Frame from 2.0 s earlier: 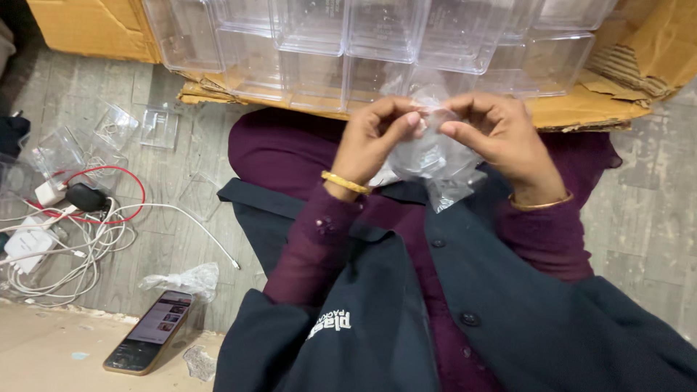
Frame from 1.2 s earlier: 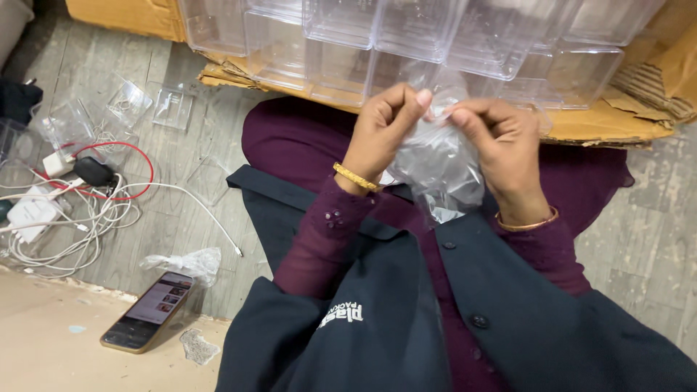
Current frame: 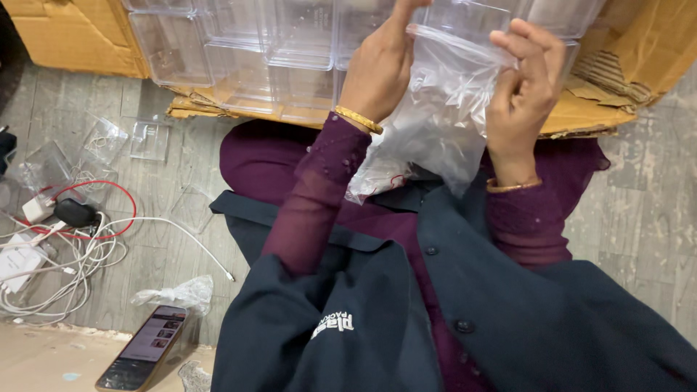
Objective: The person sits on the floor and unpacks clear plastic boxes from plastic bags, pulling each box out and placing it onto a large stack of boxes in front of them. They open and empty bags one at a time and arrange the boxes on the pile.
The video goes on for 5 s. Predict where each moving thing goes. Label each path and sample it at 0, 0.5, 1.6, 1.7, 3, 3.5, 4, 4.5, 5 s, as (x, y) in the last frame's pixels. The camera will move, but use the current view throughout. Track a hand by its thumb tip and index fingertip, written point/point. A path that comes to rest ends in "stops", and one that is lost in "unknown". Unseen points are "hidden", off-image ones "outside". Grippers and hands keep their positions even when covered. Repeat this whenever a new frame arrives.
clear plastic bag: (444, 109) (464, 111) (593, 163) (620, 196) hidden hidden hidden hidden hidden
clear plastic box: (463, 49) (477, 71) (582, 184) (606, 200) hidden hidden hidden hidden hidden
bundle of thin whitish plastic bags: hidden hidden (427, 147) (432, 150) (418, 139) (415, 137) (421, 131) (433, 118) (432, 118)
left hand: (410, 33)/outside (434, 37)/(442, 22) (430, 111)/(409, 80) (418, 132)/(415, 105) (388, 120)/(391, 105) (389, 123)/(393, 104) (403, 126)/(408, 108) (297, 146)/(293, 140) (256, 171)/(251, 167)
right hand: (516, 75)/(497, 36) (530, 56)/(531, 33) (648, 151)/(624, 134) (673, 185)/(646, 185) (456, 139)/(443, 124) (437, 140)/(438, 124) (431, 131)/(436, 127) (455, 115)/(458, 110) (457, 112)/(458, 99)

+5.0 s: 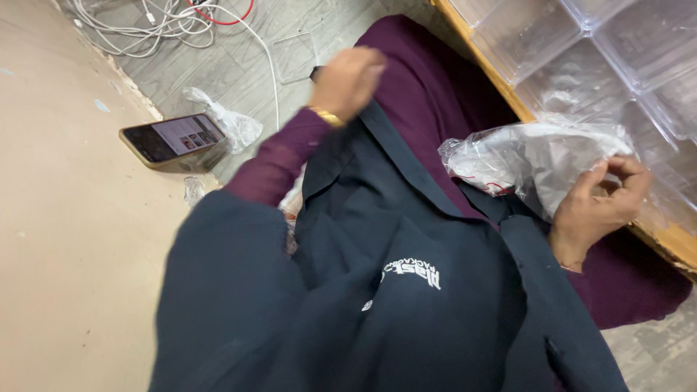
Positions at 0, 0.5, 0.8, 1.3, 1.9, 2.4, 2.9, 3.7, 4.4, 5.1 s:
bundle of thin whitish plastic bags: (572, 158) (590, 157) (583, 169) (592, 180) (606, 198) (622, 231) (600, 192) (550, 107) (512, 114) (499, 88)
crinkled clear plastic packet with red print: (481, 163) (506, 182) (506, 181) (525, 188) (521, 183) (493, 173) (471, 148) stops
left hand: (376, 71)/(375, 63) (582, 151)/(624, 108) (562, 165)/(600, 133) (577, 181)/(619, 155) (579, 196)/(604, 172) (505, 192)/(509, 179) (539, 170)/(550, 176) (524, 65)/(542, 63) (500, 101)/(530, 77) (496, 66)/(519, 43)
right hand: (594, 172)/(608, 161) (561, 164)/(585, 166) (567, 182)/(582, 178) (600, 184)/(604, 191) (641, 185)/(647, 187) outside unknown

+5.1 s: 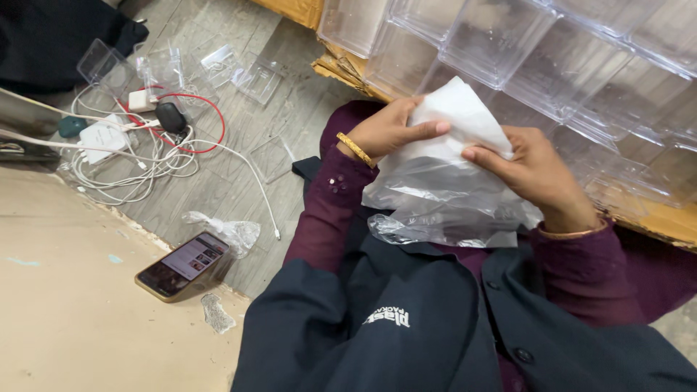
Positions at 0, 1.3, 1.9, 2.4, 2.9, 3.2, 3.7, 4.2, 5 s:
bundle of thin whitish plastic bags: (452, 142) (426, 135) (430, 134) (419, 146) (423, 144) (429, 145) (427, 146) (453, 156) (395, 88)
clear plastic bag: hidden (471, 132) (457, 126) (450, 122) (448, 125) (452, 126) (458, 129) (468, 136) (523, 104)
clear plastic box: (555, 71) (555, 71) (555, 71) (555, 71) (555, 71) (555, 71) (555, 71) (555, 71) (568, 50)
left hand: (443, 125)/(454, 99) (450, 100)/(457, 99) (442, 90)/(451, 89) (444, 89)/(461, 90) (453, 95)/(469, 99) (453, 93)/(452, 90) (455, 96)/(463, 89) (470, 90)/(456, 93) (506, 44)/(527, 8)
right hand: (469, 153)/(464, 144) (523, 124)/(529, 109) (466, 156)/(483, 116) (452, 129)/(457, 113) (461, 113)/(485, 88) (466, 110)/(479, 104) (472, 119)/(481, 119) (497, 119)/(495, 114) (614, 79)/(617, 58)

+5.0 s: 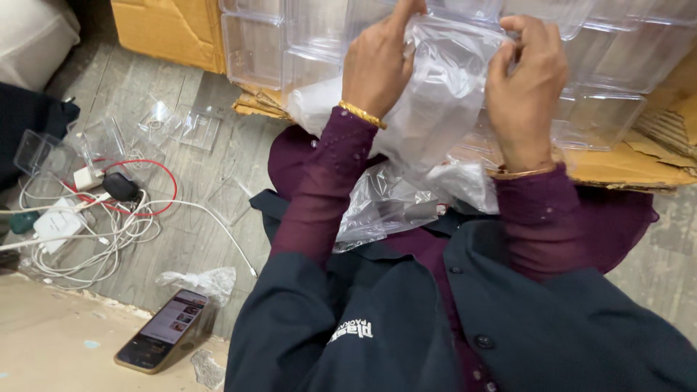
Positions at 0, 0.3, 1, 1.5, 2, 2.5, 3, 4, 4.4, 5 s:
bundle of thin whitish plastic bags: (321, 107) (318, 107) (344, 152) (339, 132) (418, 180) (439, 185) (433, 181) (401, 186) (412, 176) (381, 168)
clear plastic bag: (441, 93) (441, 98) (443, 153) (436, 209) outside hidden hidden hidden hidden hidden
clear plastic box: (457, 38) (459, 45) (451, 128) (453, 206) outside hidden hidden hidden hidden hidden
clear plastic bag: hidden hidden hidden hidden hidden hidden (461, 173) (513, 199) (534, 200) (476, 198)
clear plastic box: (545, 148) (545, 148) (545, 148) (545, 148) (545, 148) (545, 148) (545, 148) (539, 154) (566, 161) (500, 155)
left hand: (409, 42)/(415, 7) (402, 42)/outside (413, 100)/(421, 87) (461, 103)/(448, 98) (464, 129)/(460, 121) (452, 126)/(461, 133) (462, 128)/(469, 133) (492, 180)/(491, 165) (509, 174)/(520, 153) (453, 147)/(469, 108)
right hand: (511, 51)/(507, 32) (508, 60)/(507, 29) (495, 104)/(490, 98) (497, 167)/(451, 150) outside outside (479, 155)/(483, 142) (578, 176)/(580, 141) (600, 178)/(604, 135) (544, 152)/(538, 127)

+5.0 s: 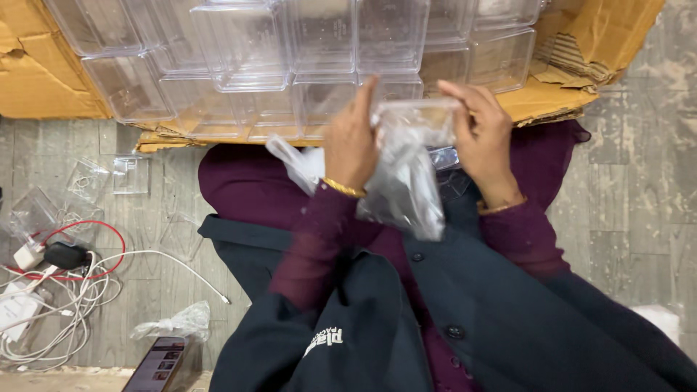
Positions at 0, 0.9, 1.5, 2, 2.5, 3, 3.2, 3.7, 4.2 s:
bundle of thin whitish plastic bags: (310, 166) (319, 176) (327, 150) (332, 162) (379, 164) (388, 143) (405, 150) (409, 161) (413, 164)
clear plastic bag: (408, 169) (420, 172) (465, 190) (587, 152) hidden hidden hidden hidden hidden
clear plastic box: (414, 122) (419, 154) (471, 180) (587, 152) hidden hidden hidden hidden hidden
clear plastic bag: hidden hidden hidden hidden hidden hidden (416, 144) (426, 151) (430, 153)
clear plastic box: hidden hidden hidden (451, 172) (464, 104) (438, 84) stops
left hand: (375, 125)/(374, 83) (384, 136)/(377, 123) (446, 124)/(428, 114) (447, 187)/(432, 138) (434, 115)/(424, 58) (393, 83)/(411, 81) (415, 87)/(434, 89) (429, 116)/(424, 111) (423, 112)/(431, 105)
right hand: (457, 107)/(444, 84) (449, 127)/(447, 117) (515, 148)/(496, 154) (633, 134)/(631, 133) (518, 125)/(545, 64) (441, 114)/(468, 60) (445, 131)/(448, 102) (459, 122)/(449, 110) (458, 115)/(451, 106)

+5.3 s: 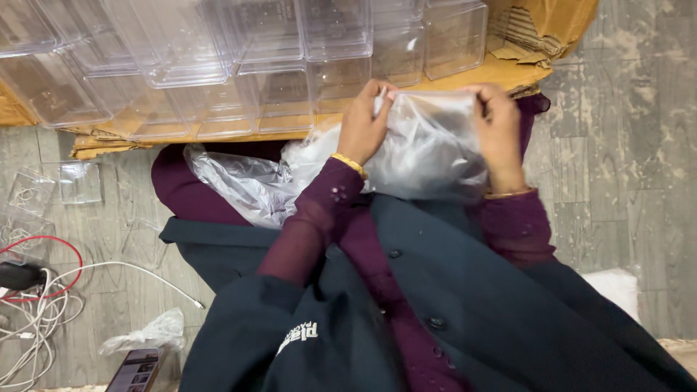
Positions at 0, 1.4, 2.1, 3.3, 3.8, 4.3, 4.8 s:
bundle of thin whitish plastic bags: (321, 158) (403, 143) (367, 157) (396, 165) (410, 173) (411, 161) (452, 154)
clear plastic bag: hidden hidden (392, 139) (452, 132) (455, 155) (465, 142) (524, 158)
clear plastic box: (396, 57) (396, 57) (396, 57) (475, 111) (471, 139) (475, 137) (521, 174)
left hand: (393, 94)/(395, 88) (412, 63)/(427, 79) (370, 83)/(379, 100) (433, 92)/(434, 71) (446, 108)/(444, 103) (438, 94)/(436, 80) (495, 89)/(484, 75)
right hand: (472, 98)/(467, 90) (570, 83)/(558, 70) (426, 90)/(415, 95) (516, 112)/(520, 85) (504, 118)/(502, 114) (495, 108)/(491, 100) (556, 133)/(535, 131)

